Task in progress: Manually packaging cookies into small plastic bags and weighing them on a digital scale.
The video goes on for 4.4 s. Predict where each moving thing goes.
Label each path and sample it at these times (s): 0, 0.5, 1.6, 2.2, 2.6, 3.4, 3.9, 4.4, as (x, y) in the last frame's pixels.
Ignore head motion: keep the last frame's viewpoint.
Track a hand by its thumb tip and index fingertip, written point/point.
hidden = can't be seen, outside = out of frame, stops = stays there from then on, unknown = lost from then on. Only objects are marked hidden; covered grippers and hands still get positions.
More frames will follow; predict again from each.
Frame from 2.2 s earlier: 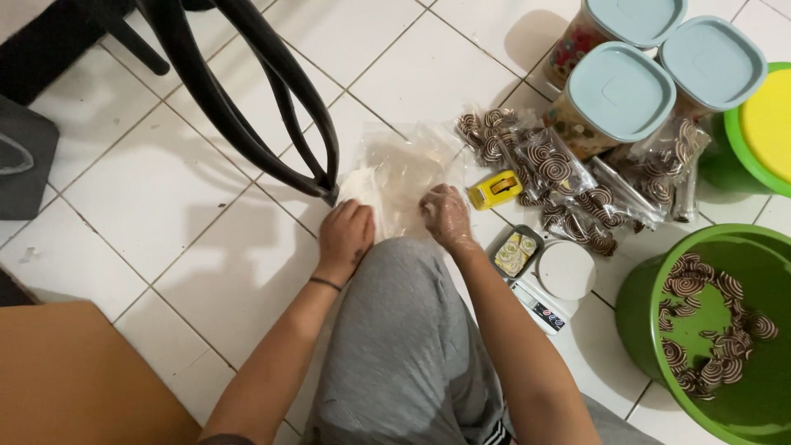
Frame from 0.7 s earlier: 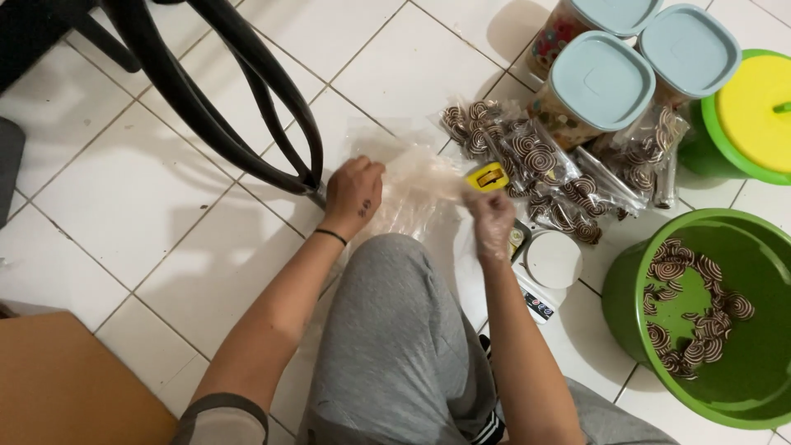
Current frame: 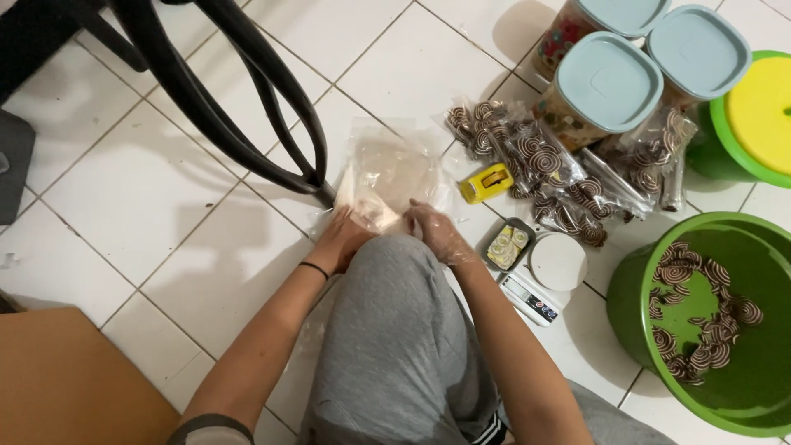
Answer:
small clear plastic bag: hidden hidden (388, 178) (509, 211) (572, 280) (587, 301) (602, 301) (606, 294)
left hand: (359, 243)/(374, 230) (363, 226)/(366, 208) (364, 189)/(358, 202) (471, 211)/(469, 211) (548, 244)/(557, 242) (598, 290)/(583, 299) (587, 282)/(574, 296) (604, 305)/(592, 307)
right hand: (407, 241)/(412, 227) (401, 226)/(397, 206) (414, 211)/(417, 189) (507, 219)/(561, 167) (629, 303)/(616, 294) (576, 307)/(582, 317) (607, 308)/(624, 319) (610, 307)/(605, 313)

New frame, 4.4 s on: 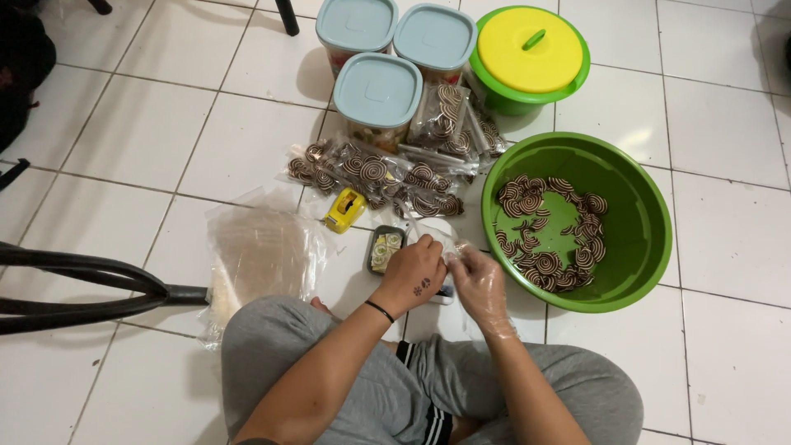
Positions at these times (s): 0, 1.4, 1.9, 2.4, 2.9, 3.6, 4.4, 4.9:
small clear plastic bag: (438, 247) (445, 248) (435, 264) (438, 270) (437, 248) (446, 246) stops
green plastic basin: (576, 222) (576, 222) (576, 222) (576, 222) (576, 222) (565, 230) (536, 244) (536, 244)
left hand: (437, 257)/(433, 263) (463, 295)/(450, 308) (426, 228)/(422, 227) (431, 243)/(439, 246) (403, 232)/(414, 236) (402, 229)/(414, 231) (407, 233)/(417, 233) (411, 234)/(419, 236)
right hand: (445, 256)/(448, 262) (471, 261)/(461, 235) (445, 274)/(433, 262) (445, 273)/(439, 260) (510, 251)/(502, 237) (488, 290)/(492, 262) (481, 285)/(508, 254) (484, 274)/(498, 259)

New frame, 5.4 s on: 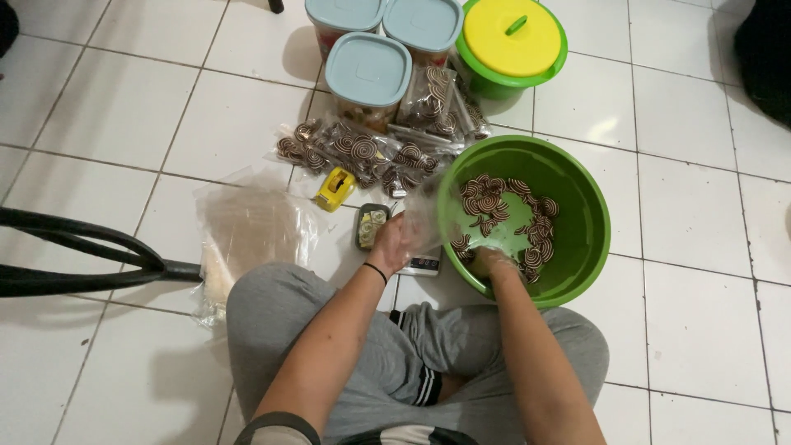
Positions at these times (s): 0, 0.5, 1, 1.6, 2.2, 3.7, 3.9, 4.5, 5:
small clear plastic bag: (423, 213) (397, 204) (387, 231) (417, 236) (418, 236) (425, 239) (427, 237) (424, 247) (424, 252)
left hand: (406, 211)/(414, 213) (409, 218)/(418, 219) (417, 223)/(417, 228) (402, 228)/(390, 219) (401, 226)/(395, 212) (409, 212)/(417, 208) (414, 213)/(419, 208) (419, 207)/(425, 214) (416, 210)/(416, 226)
right hand: (471, 259)/(478, 252) (477, 257)/(486, 255) (464, 266)/(467, 264) (475, 237)/(472, 224) (461, 229)/(467, 236) (472, 213)/(491, 190) (447, 236)/(471, 176) (451, 252)/(447, 219) (464, 249)/(467, 230)

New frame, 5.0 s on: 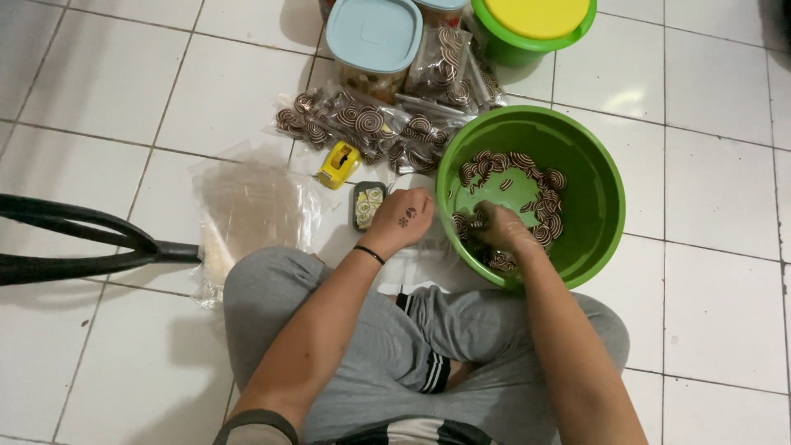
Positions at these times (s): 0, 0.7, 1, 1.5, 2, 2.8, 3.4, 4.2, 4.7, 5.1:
small clear plastic bag: (433, 241) (453, 236) (465, 235) (482, 224) (489, 219) (482, 219) (442, 201) (357, 166) (367, 175) (370, 172)
handful of spiral cookies: (476, 222) (518, 206) (515, 204) (533, 200) (467, 233) (461, 233) (443, 201) (374, 192) stops
left hand: (426, 197)/(425, 214) (448, 195)/(443, 213) (476, 185)/(468, 205) (500, 179)/(498, 187) (495, 170)/(502, 176) (491, 171)/(498, 178) (415, 149)/(428, 150) (354, 153)/(384, 163) (361, 158)/(385, 168) (365, 156)/(384, 167)
right hand: (473, 235)/(477, 215) (505, 222)/(509, 183) (495, 230)/(493, 190) (519, 223)/(522, 185) (545, 179)/(554, 170) (519, 166)/(536, 166) (475, 194)/(468, 194) (425, 247)/(427, 239) (400, 227)/(400, 224) (398, 222)/(401, 221)

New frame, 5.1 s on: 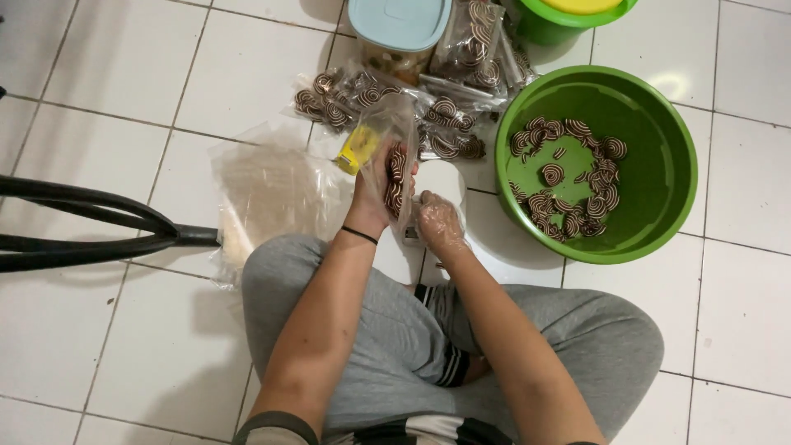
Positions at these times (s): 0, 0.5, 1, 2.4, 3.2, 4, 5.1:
small clear plastic bag: (389, 155) (399, 158) (404, 156) (430, 172) (441, 188) (429, 163) (447, 156)
handful of spiral cookies: (395, 179) (398, 181) (400, 176) (405, 190) (410, 197) (402, 182) (433, 189)
small broken cookie piece: (440, 266) (440, 266) (440, 266) (440, 266) (513, 171) hidden hidden
left hand: (384, 138)/(404, 150) (386, 144)/(405, 156) (390, 148)/(408, 156) (389, 147)/(401, 154) (407, 157)/(417, 168) (385, 145)/(397, 149) (401, 162)/(403, 170)
right hand: (416, 208)/(419, 206) (422, 216)/(424, 219) (422, 221)/(425, 227) (458, 237)/(454, 230) (501, 176)/(505, 174) (400, 248)/(437, 191) (472, 161)/(468, 162)

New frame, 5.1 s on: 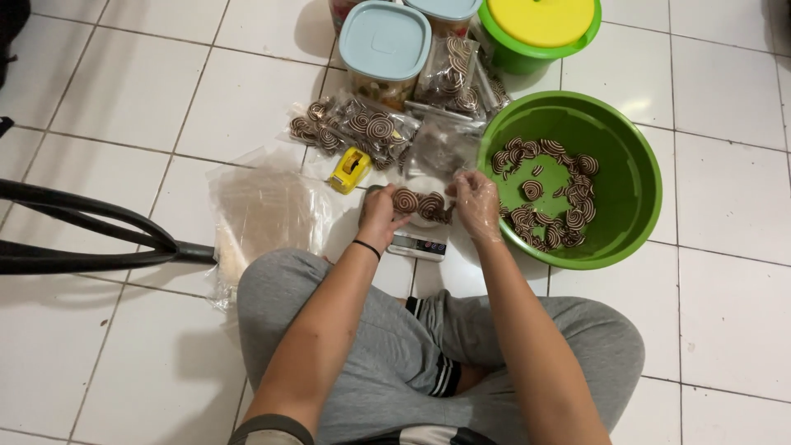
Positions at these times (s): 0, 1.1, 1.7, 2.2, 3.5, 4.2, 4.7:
small clear plastic bag: (433, 173) (435, 168) (438, 170) (436, 169) (514, 182) (514, 186) (510, 190)
handful of spiral cookies: (421, 204) (429, 192) (430, 194) (428, 195) (507, 217) stops
left hand: (391, 180)/(393, 188) (406, 179)/(409, 182) (409, 177)/(413, 181) (410, 186)/(411, 188) (510, 205)/(499, 199) (521, 202)/(516, 189) (512, 196)/(511, 194)
right hand: (456, 177)/(453, 178) (449, 234)/(453, 223) (443, 191)/(463, 190) (451, 182)/(455, 185) (521, 233)/(526, 216) (528, 220)/(533, 212) (547, 209)/(539, 214)

